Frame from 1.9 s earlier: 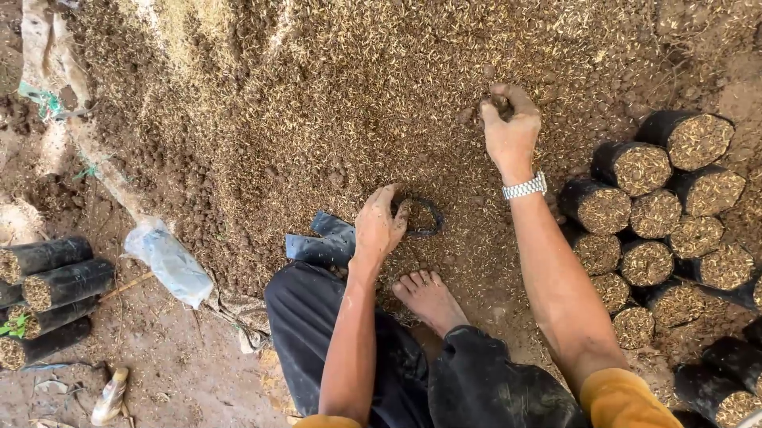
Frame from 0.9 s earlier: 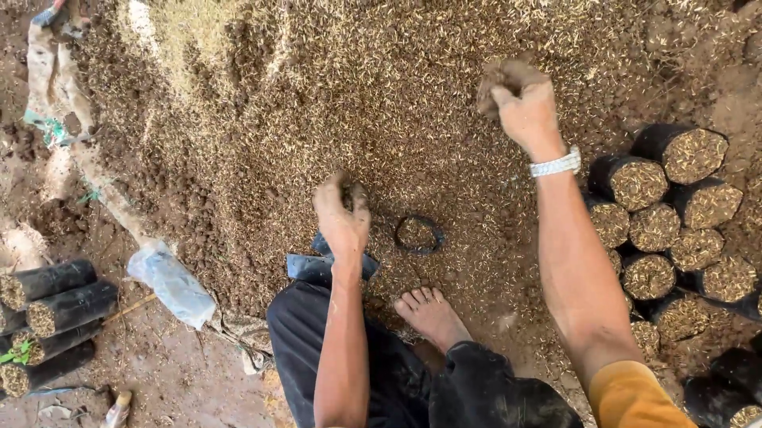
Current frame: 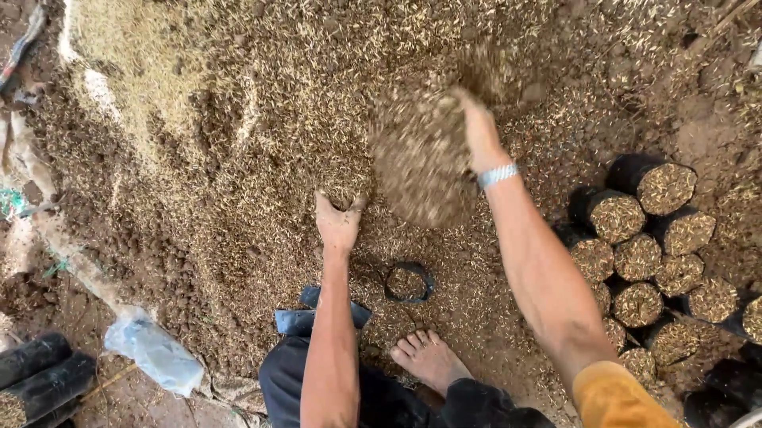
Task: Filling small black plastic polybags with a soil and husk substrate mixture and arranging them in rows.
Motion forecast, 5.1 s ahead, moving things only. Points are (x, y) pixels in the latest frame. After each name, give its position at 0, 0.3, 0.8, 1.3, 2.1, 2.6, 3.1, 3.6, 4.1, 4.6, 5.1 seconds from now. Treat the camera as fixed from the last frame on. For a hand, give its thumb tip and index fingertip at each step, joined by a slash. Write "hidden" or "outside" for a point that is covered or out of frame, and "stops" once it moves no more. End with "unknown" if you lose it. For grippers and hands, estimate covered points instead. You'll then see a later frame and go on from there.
left hand: (365, 197)/(320, 189) (351, 201)/(320, 188) (372, 190)/(360, 171) (357, 189)/(331, 182) (363, 217)/(323, 210) (356, 194)/(339, 180) (332, 233)/(326, 220) (325, 223)/(350, 239) (411, 259)/(402, 233) (389, 248)/(386, 236) (314, 245)/(301, 236)
right hand: (450, 85)/(453, 91) (472, 45)/(472, 49) (423, 119)/(404, 128) (494, 129)/(486, 138) (458, 133)/(473, 137) (434, 166)/(440, 156) (465, 218)/(501, 229) (497, 286)/(505, 279) (428, 248)/(418, 229) (406, 255)/(398, 243) (480, 240)/(481, 265)

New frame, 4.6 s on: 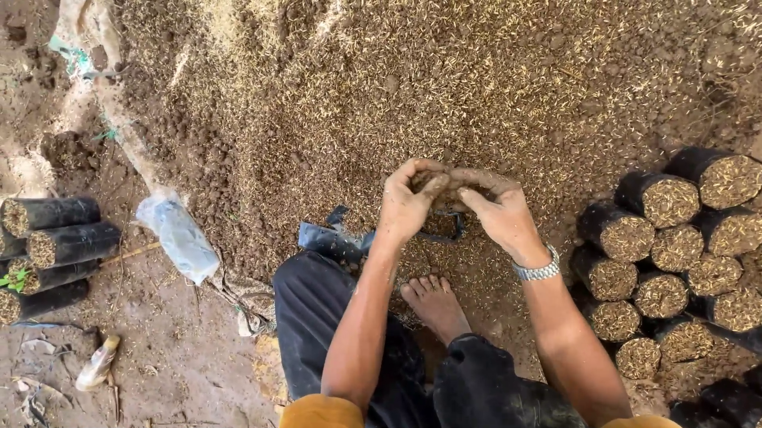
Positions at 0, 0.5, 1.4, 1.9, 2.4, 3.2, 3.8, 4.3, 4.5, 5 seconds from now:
left hand: (443, 176)/(443, 165) (369, 161)/(356, 152) (445, 119)/(430, 70) (410, 130)/(406, 107) (387, 133)/(391, 130) (315, 169)/(300, 174) (438, 97)/(438, 55) (434, 199)/(425, 175) (419, 210)/(422, 193) (433, 207)/(439, 201)
right hand: (457, 187)/(452, 174) (530, 194)/(521, 222) (486, 134)/(485, 131) (467, 97)/(481, 86) (477, 103)/(475, 106) (492, 106)/(485, 96) (482, 57)/(451, 59) (546, 161)/(518, 153) (547, 172)/(517, 166) (473, 258)/(492, 214)

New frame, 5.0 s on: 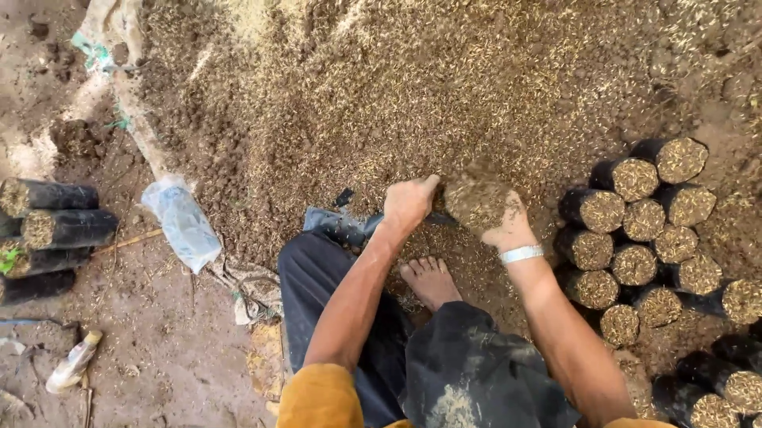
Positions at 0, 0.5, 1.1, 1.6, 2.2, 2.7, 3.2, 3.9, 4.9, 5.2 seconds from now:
black plastic polybag: (442, 210) (436, 205) (437, 193) (456, 203) (461, 206) (468, 200) stops
left hand: (430, 188)/(435, 183) (424, 186)/(431, 180) (417, 178)/(428, 171) (444, 187)/(455, 181) (448, 189)/(449, 186) (442, 202)/(451, 181) (446, 197)/(447, 183) (422, 116)/(397, 102) (480, 232)/(442, 176) (497, 216)/(493, 171)
right hand: (464, 229)/(480, 193) (441, 198)/(442, 201) (504, 214)/(449, 231) (445, 179)/(478, 146) (494, 169)/(497, 166) (478, 199)/(487, 190) (489, 188)/(502, 199) (446, 81)/(451, 103) (470, 194)/(482, 201) (503, 174)/(516, 185)

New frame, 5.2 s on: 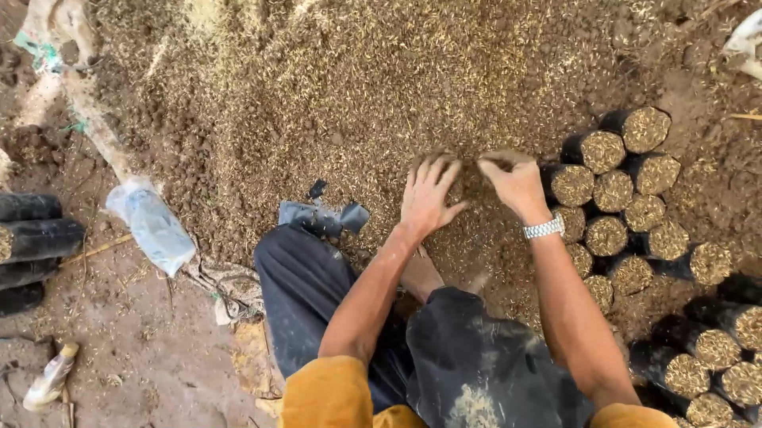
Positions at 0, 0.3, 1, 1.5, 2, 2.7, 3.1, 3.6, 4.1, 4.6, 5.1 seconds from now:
left hand: (468, 204)/(461, 159) (453, 164)/(436, 150) (421, 187)/(415, 203) (434, 202)/(424, 217) (425, 202)/(418, 220) (409, 169)/(393, 143) (453, 229)/(414, 178) (468, 213)/(460, 171) (485, 206)/(480, 185) (450, 228)/(427, 174) (466, 222)/(439, 177)
right hand: (469, 161)/(483, 171) (472, 179)/(473, 175) (443, 179)/(474, 200) (446, 184)/(471, 203) (446, 193)/(462, 209) (485, 143)/(468, 150) (453, 174)/(464, 177) (484, 155)/(484, 149) (477, 176)/(483, 180) (477, 158)/(450, 168) (465, 173)/(446, 173)

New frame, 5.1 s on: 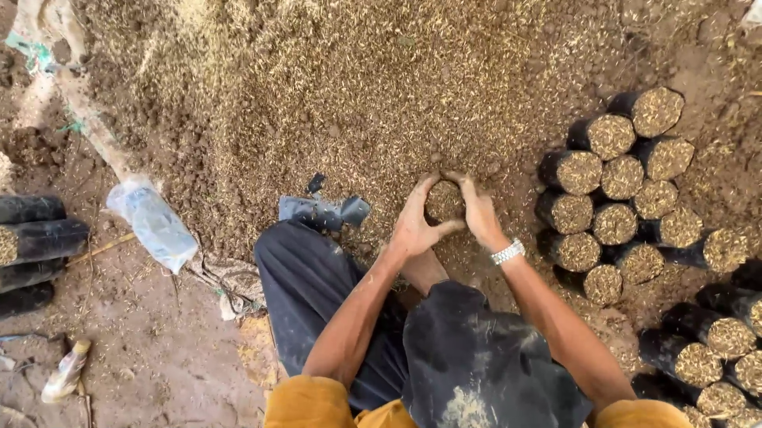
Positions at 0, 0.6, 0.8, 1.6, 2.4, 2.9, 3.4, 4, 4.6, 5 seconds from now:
black plastic polybag: (444, 202) (440, 204) (438, 206) (438, 206) (438, 206) (438, 206) (454, 213) (476, 222) (719, 316) (698, 282)
left hand: (463, 224)/(436, 176) (432, 193)/(421, 214) (395, 170)/(397, 171) (441, 228)/(402, 174) (461, 193)/(458, 180) (493, 235)/(496, 194) (496, 181)/(488, 138) (460, 238)/(467, 195) (630, 284)/(633, 227) (518, 257)/(514, 227)
right hand: (461, 172)/(443, 172) (449, 188)/(474, 209) (480, 144)/(483, 149) (468, 141)/(465, 140) (544, 165)/(545, 158) (501, 213)/(509, 211) (483, 217)/(496, 235) (460, 240)/(487, 197) (653, 279)/(754, 320) (669, 261)/(713, 283)

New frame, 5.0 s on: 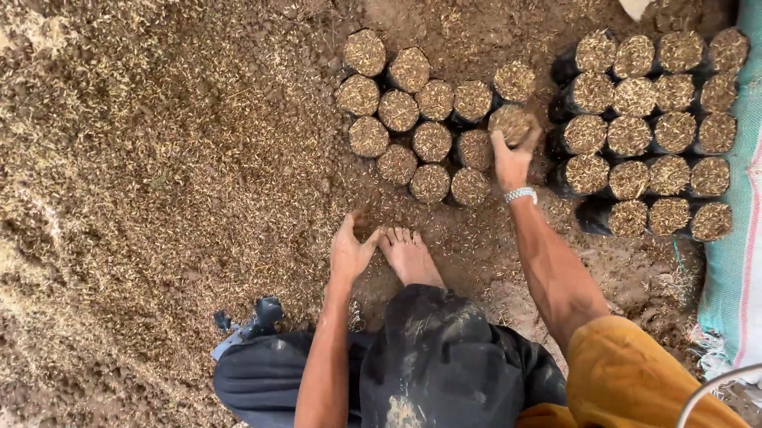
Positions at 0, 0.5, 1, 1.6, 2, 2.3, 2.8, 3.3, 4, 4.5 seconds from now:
black plastic polybag: hidden hidden (246, 308) (205, 368) (239, 337) (239, 344) (212, 318) (220, 312) (237, 294) (279, 251)
left hand: (386, 232)/(367, 212) (294, 241)/(299, 260) (259, 306)/(253, 313) (178, 374)/(225, 368) (234, 360)/(248, 379) (243, 363)/(215, 361) (218, 343)/(178, 355) (210, 316)/(192, 304) (224, 281)/(221, 278) (259, 247)/(255, 250)
right hand: (484, 128)/(524, 114) (459, 129)/(487, 110) (266, 251)/(300, 230) (175, 371)/(215, 326) (223, 314)/(245, 292) (247, 322)/(262, 314) (230, 294)/(237, 283) (218, 288)/(215, 284) (228, 149)/(259, 165) (254, 172)/(249, 191)

